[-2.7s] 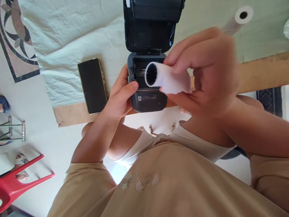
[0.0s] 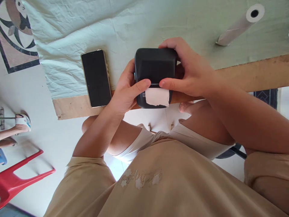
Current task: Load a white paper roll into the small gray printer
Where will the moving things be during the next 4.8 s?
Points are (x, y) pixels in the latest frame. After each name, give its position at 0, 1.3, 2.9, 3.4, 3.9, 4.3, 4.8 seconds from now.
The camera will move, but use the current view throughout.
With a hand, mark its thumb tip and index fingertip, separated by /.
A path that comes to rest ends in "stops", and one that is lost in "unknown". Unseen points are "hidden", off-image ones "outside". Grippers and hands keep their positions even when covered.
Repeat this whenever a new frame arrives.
small gray printer: (155, 74) (151, 70) hidden (149, 66) stops
thin white paper roll with wide core: (157, 96) (154, 73) (188, 66) (180, 61) stops
thick white paper roll with narrow core: (242, 25) (242, 25) (242, 25) (242, 25) (242, 25) (234, 28) (239, 22)
left hand: (148, 76)/(149, 64) (137, 60)/(148, 62) unknown
right hand: (157, 85)/(155, 52) (188, 35)/(195, 26) (175, 76)/(178, 65) (203, 53)/(201, 18) (224, 31)/outside (228, 47)/(230, 9) (246, 8)/(227, 23)

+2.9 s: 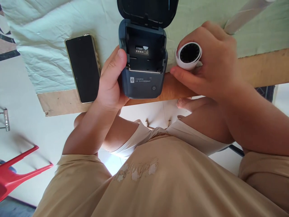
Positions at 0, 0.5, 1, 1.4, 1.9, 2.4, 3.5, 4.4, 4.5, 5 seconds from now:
small gray printer: hidden (144, 54) (143, 54) (144, 56) (144, 57) (143, 60) (141, 64) (143, 50) stops
thin white paper roll with wide core: (189, 57) (181, 50) stops
thick white paper roll with narrow core: (246, 15) (246, 15) (246, 15) (249, 7) hidden hidden (138, 53) (145, 68) (144, 69) (141, 69)
right hand: (173, 69)/(177, 56) (208, 40)/outside (232, 15)/outside (234, 37)/outside outside/(239, 2) (157, 50)/(172, 52) (144, 47)/(150, 58) (147, 88)/(154, 93) (143, 90)/(151, 95) (153, 72)/(154, 77)

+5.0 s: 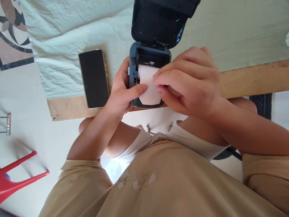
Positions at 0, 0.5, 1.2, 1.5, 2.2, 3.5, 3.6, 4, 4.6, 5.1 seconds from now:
small gray printer: (150, 64) (151, 64) (154, 66) (153, 69) (151, 73) stops
thick white paper roll with narrow core: (149, 81) (152, 82) (153, 90) (153, 95) (150, 100) stops
left hand: (144, 77)/(142, 64) (139, 88)/(143, 59) (146, 101)/(139, 49) (145, 102)/(135, 45) (140, 78)/(143, 57) (144, 79)/(145, 61) (141, 76)/(145, 61) (146, 79)/(144, 57) (145, 75)/(147, 61) (122, 52)/(148, 61)
right hand: (158, 82)/(159, 87) (184, 45)/(184, 18) (170, 75)/(167, 70) (168, 77)/(163, 76) (159, 84)/(158, 58) (157, 86)/(160, 57) (157, 85)/(160, 57) (158, 85)/(158, 58) (160, 84)/(158, 58) (164, 82)/(155, 56)

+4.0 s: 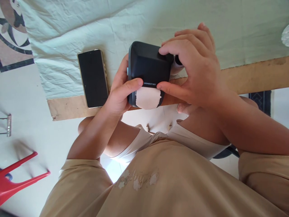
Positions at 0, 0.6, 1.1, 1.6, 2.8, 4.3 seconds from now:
thick white paper roll with narrow core: (148, 98) (148, 98) (149, 97) (147, 98) (151, 78) (231, 20)
left hand: (144, 78)/(142, 57) (142, 74)/(145, 60) (120, 51)/(146, 61) (121, 54)/(136, 72) (127, 58)/(146, 62) (126, 65)/(143, 70)
right hand: (155, 83)/(156, 57) (158, 83)/(155, 57) (162, 80)/(152, 55) (159, 90)/(155, 56) unknown

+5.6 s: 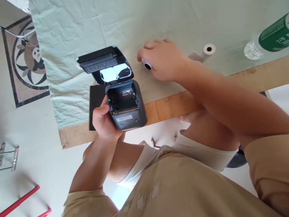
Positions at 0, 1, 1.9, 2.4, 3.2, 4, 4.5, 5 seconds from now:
small gray printer: (126, 101) (142, 91) (143, 95) (143, 95) (143, 95) (144, 98) (145, 98) (144, 91)
thin white paper roll with wide core: (147, 64) (172, 88) (171, 94) (176, 75) (168, 75) (146, 89) (147, 91) (147, 100)
left hand: (107, 99)/(119, 92) (123, 87)/(135, 80) (124, 91)/(135, 83) (123, 89)/(136, 83) (125, 91)/(134, 87) (131, 95)/(136, 87) (130, 94)/(137, 89) (143, 105)/(132, 81)
right hand: (154, 65)/(139, 62) (170, 84)/(167, 84) (177, 103)/(176, 98) (176, 85)/(171, 79) (169, 84)/(154, 75) (154, 89)/(152, 95) (153, 91)/(155, 96) (152, 117)/(155, 108)

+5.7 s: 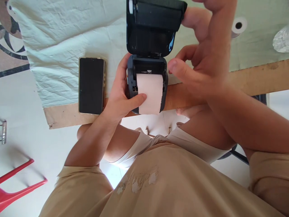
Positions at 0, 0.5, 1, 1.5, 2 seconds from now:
small gray printer: (147, 72) (149, 76) (148, 79) stops
thin white paper roll with wide core: (150, 89) (150, 98) (150, 107) (149, 105) (147, 104)
left hand: (143, 97)/(132, 54) (145, 97)/(132, 57) (135, 113)/(129, 56) (142, 88)/(140, 64) (138, 87)/(139, 63)
right hand: (163, 64)/(170, 9) (161, 92)/(159, 75) (154, 99)/(148, 56) (152, 97)/(149, 56) (152, 93)/(147, 55)

